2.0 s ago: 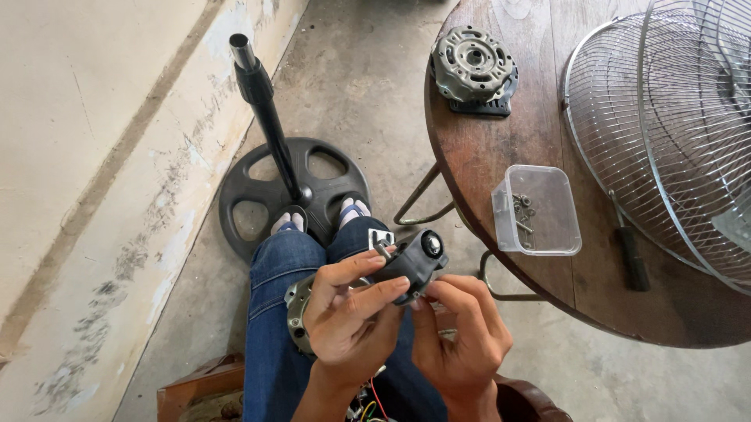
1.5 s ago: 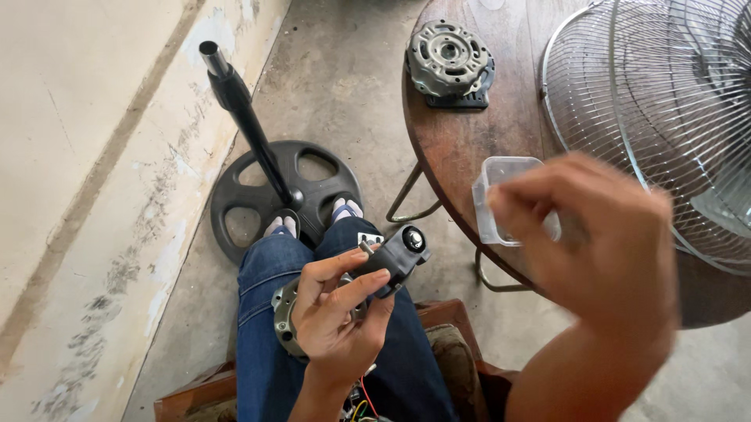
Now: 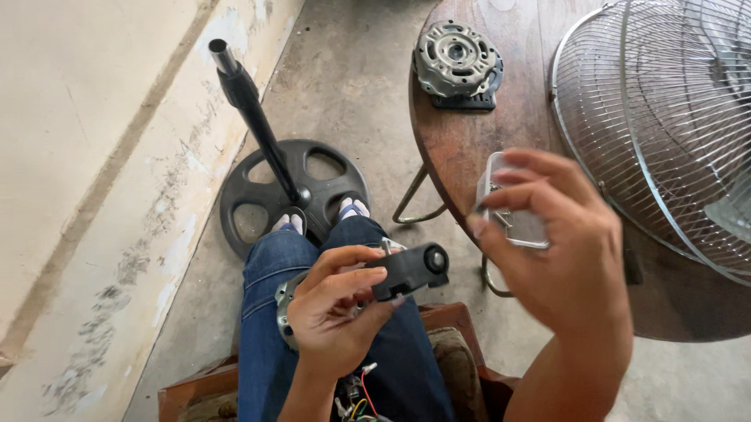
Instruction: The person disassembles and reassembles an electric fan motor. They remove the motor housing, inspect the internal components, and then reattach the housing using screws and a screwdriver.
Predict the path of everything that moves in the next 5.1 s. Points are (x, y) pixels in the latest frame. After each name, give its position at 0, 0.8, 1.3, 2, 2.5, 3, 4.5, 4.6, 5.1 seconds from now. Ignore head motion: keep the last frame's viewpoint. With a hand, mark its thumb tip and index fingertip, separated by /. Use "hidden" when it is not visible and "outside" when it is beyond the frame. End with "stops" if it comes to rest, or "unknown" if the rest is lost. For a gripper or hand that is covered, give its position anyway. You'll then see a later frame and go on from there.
black plastic fan gearbox housing: (410, 270) (374, 251) (381, 250) (389, 252) (346, 251) (353, 261) (354, 256) stops
small metal nut: (480, 212) (405, 227) (413, 234) (426, 238) (404, 255) (398, 265) (380, 268) stops
left hand: (400, 298)/(382, 274) (357, 269)/(334, 236) (357, 269)/(341, 224) (391, 297)/(363, 241) (365, 277)/(322, 225) (362, 298)/(334, 240) (356, 288)/(341, 235) stops
right hand: (481, 221)/(490, 206) (412, 233)/(400, 223) (419, 241)/(406, 229) (435, 244)/(419, 231) (408, 264)/(400, 252) (396, 275)/(411, 254) (375, 275)/(391, 258) (373, 274)/(395, 257) (373, 278)/(396, 254)

